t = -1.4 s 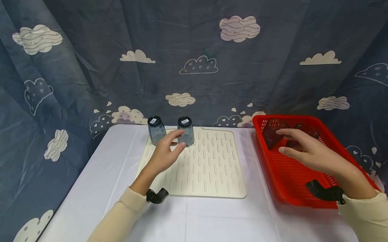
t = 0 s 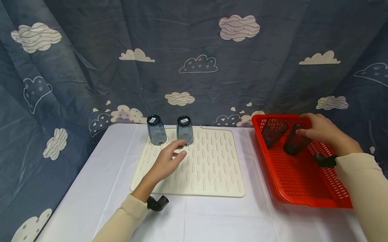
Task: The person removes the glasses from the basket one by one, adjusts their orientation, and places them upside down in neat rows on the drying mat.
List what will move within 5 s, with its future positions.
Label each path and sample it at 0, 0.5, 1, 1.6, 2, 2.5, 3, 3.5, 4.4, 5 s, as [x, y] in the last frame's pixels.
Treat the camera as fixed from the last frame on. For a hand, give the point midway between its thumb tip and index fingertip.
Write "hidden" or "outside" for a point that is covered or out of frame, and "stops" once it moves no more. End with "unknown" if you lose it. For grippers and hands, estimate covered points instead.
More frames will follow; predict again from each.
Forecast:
blue-gray translucent glass: [298, 139] [298, 139] [296, 139] [297, 139] [299, 140] [309, 129] [315, 118] [302, 111] [248, 125] [216, 147]
right hand: [304, 124] [303, 129] [303, 131] [301, 132] [304, 132] [316, 122] [325, 110] [311, 105] [260, 121] [230, 143]

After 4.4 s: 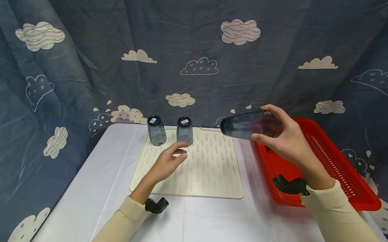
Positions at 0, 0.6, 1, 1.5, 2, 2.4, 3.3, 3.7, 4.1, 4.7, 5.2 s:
blue-gray translucent glass: [250, 126] [218, 146] [203, 157] [200, 160] [201, 158] [201, 155] [182, 133] [181, 120] [189, 114] [202, 113] [208, 121]
left hand: [193, 149] [196, 145] [195, 150] [194, 157] [194, 153] [194, 149] [184, 124] [184, 111] [195, 103] [211, 103] [219, 111]
right hand: [260, 122] [230, 144] [215, 155] [212, 158] [217, 158] [218, 156] [235, 159] [238, 160] [243, 161] stops

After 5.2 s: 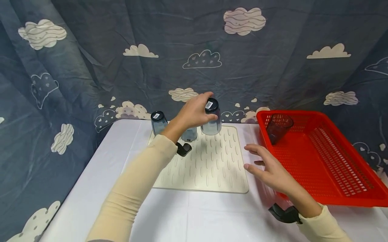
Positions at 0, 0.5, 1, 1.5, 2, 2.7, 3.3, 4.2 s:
blue-gray translucent glass: [211, 116] [217, 119] [214, 123] [215, 127] stops
left hand: [222, 105] [226, 110] [225, 113] [226, 116] [229, 120] [228, 119] [229, 119] [224, 122]

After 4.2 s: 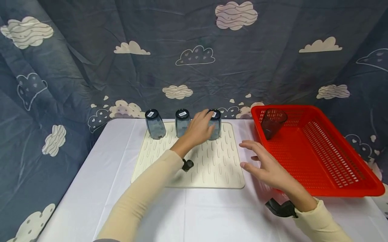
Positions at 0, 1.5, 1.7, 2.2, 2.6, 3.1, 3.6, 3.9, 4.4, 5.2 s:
blue-gray translucent glass: [273, 124] [273, 124] [273, 124] [273, 124] [271, 125] [272, 125] [281, 115] [288, 111] [283, 108] [234, 123]
left hand: [219, 119] [184, 149] [185, 150] [188, 151] [190, 151] [188, 152] [184, 151] [178, 152] [175, 155] [181, 146]
right hand: [244, 154] [284, 112] [283, 112] [277, 116] [276, 117] [276, 117] [285, 107] [295, 103] [292, 102] [244, 118]

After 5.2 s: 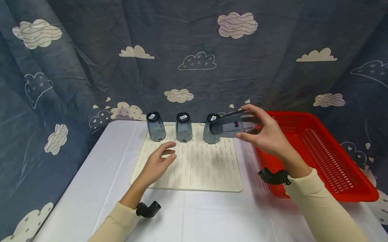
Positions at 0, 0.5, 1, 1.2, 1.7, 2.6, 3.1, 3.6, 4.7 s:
blue-gray translucent glass: [235, 124] [190, 138] [188, 145] [188, 144] [185, 146] [171, 143] [160, 141] [149, 142] [148, 153]
left hand: [182, 148] [181, 141] [180, 145] [181, 145] [178, 146] [164, 141] [156, 137] [148, 136] [153, 144]
right hand: [244, 121] [202, 136] [199, 141] [200, 141] [202, 142] [208, 144] [223, 144] [234, 152] [238, 155]

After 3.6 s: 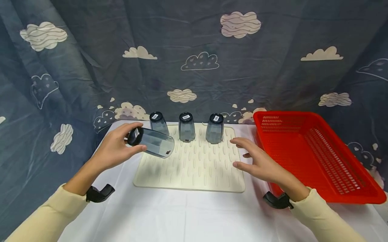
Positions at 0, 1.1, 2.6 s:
blue-gray translucent glass: [152, 142] [150, 153] hidden
left hand: [151, 136] [155, 144] unknown

